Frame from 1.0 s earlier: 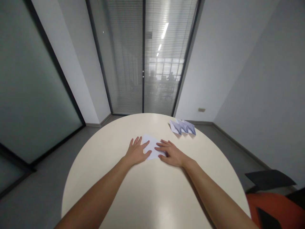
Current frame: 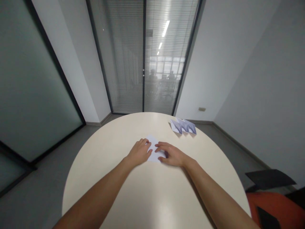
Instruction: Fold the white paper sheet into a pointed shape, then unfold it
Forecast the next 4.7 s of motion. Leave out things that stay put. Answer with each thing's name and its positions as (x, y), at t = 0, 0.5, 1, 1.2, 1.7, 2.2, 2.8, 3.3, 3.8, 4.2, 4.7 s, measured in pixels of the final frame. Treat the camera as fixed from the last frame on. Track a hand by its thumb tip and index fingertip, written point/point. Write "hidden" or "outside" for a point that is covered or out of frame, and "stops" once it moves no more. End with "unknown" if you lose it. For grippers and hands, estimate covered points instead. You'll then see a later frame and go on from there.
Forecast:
white paper sheet: (153, 148) (157, 158) (157, 153) (155, 151) (156, 148) (157, 147) (156, 149) (156, 148) (154, 148) (156, 147) (152, 148)
left hand: (151, 150)/(152, 146) (153, 155)/(156, 150) (155, 153)/(154, 148) (151, 149)/(153, 148) (156, 156)/(156, 147) (153, 152)/(155, 150) (149, 146)/(151, 145) (148, 147)/(151, 145) (149, 148)/(153, 147) (154, 150)/(154, 145) (152, 148)/(148, 141)
right hand: (160, 159)/(155, 152) (160, 159)/(154, 151) (161, 151)/(160, 145) (161, 156)/(159, 148) (160, 155)/(160, 147) (162, 154)/(161, 149) (165, 146)/(162, 145) (164, 147)/(160, 144) (153, 159)/(152, 145) (157, 155)/(159, 142) (159, 158)/(153, 153)

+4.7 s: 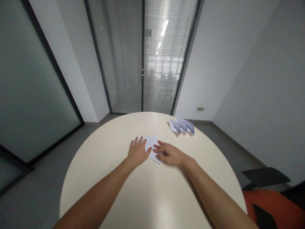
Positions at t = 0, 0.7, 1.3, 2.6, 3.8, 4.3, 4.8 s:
white paper sheet: (151, 147) (152, 147) (153, 147) (153, 145) (156, 139) (156, 143) (158, 147)
left hand: (150, 147)/(147, 140) (152, 151)/(153, 147) (153, 151)/(153, 145) (156, 156)/(153, 149) (146, 141)/(147, 142) (144, 138)/(144, 135) (151, 150)/(153, 144)
right hand: (157, 157)/(152, 151) (159, 156)/(154, 146) (159, 156)/(155, 146) (164, 148)/(158, 146) (164, 141)/(164, 137) (166, 137)/(169, 130) (166, 143)/(165, 138)

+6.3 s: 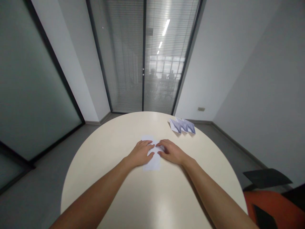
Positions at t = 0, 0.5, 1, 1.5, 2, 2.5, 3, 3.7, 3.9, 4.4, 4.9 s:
white paper sheet: (155, 152) (159, 153) (156, 146) (156, 143) (155, 141) (156, 141) (156, 140) (155, 142) (155, 142) (154, 143) (151, 143)
left hand: (153, 153)/(155, 146) (155, 157)/(159, 155) (154, 151)/(156, 149) (153, 155)/(154, 152) (151, 152)/(155, 153) (151, 154)/(153, 151) (150, 150)/(152, 150) (146, 145)/(147, 146) (147, 144)/(147, 146) (152, 147)/(147, 146) (146, 144)/(142, 141)
right hand: (160, 152)/(157, 147) (160, 149)/(157, 144) (160, 149)/(157, 146) (160, 151)/(157, 146) (157, 155)/(154, 153) (156, 151)/(154, 152) (158, 150)/(154, 147) (162, 152)/(153, 151) (161, 153)/(153, 152) (163, 154)/(152, 151) (163, 153)/(157, 145)

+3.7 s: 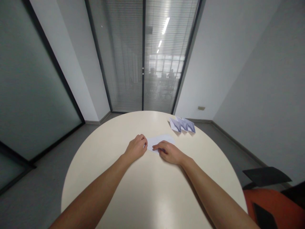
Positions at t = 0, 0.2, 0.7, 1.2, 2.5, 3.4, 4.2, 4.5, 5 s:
left hand: (146, 144)/(147, 146) (146, 144)/(147, 145) (152, 147)/(147, 146) (145, 144)/(142, 140) (154, 151)/(144, 138) (155, 152)/(146, 138) stops
right hand: (161, 151)/(153, 150) (161, 152)/(153, 151) (163, 153)/(152, 150) (162, 152)/(157, 144) (162, 157)/(155, 151) (164, 154)/(158, 149) (161, 152)/(158, 151) stops

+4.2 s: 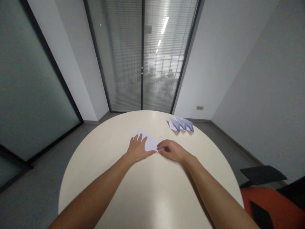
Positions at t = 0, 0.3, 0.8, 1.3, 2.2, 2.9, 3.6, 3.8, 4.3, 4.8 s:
white paper sheet: (151, 143) (151, 143) (151, 142) (151, 142) (156, 154) (159, 150) (156, 147) (155, 144) (155, 140) (154, 141)
left hand: (155, 151)/(146, 138) (155, 150)/(146, 137) (154, 150)/(147, 138) (155, 149)/(146, 138) (155, 166)/(160, 151) (157, 160)/(154, 157) (150, 154)/(149, 150) (147, 148)/(147, 149) (149, 150)/(146, 148) (149, 150)/(146, 147)
right hand: (160, 151)/(157, 150) (160, 152)/(159, 149) (160, 149)/(159, 149) (160, 148)/(156, 145) (157, 165)/(154, 139) (159, 152)/(161, 140) (164, 144)/(166, 140) (164, 144)/(165, 141) (162, 146)/(165, 144) (163, 146)/(161, 140)

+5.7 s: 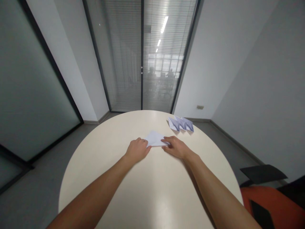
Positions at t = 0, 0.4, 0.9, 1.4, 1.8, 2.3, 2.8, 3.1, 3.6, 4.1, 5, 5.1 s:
left hand: (150, 146)/(146, 147) (147, 144)/(145, 146) (143, 140)/(143, 141) (142, 141)/(143, 136) (146, 142)/(150, 143) (154, 149)/(153, 142) (150, 146)/(149, 141) (150, 147)/(150, 141) (149, 147)/(154, 145) (157, 154)/(153, 147) (150, 150)/(153, 146) (151, 150)/(152, 145)
right hand: (164, 147)/(161, 140) (168, 144)/(163, 140) (169, 140)/(167, 136) (169, 140)/(168, 133) (163, 142)/(159, 138) (157, 147)/(159, 138) (160, 148)/(158, 147) (160, 153)/(154, 153) (163, 146)/(157, 142) stops

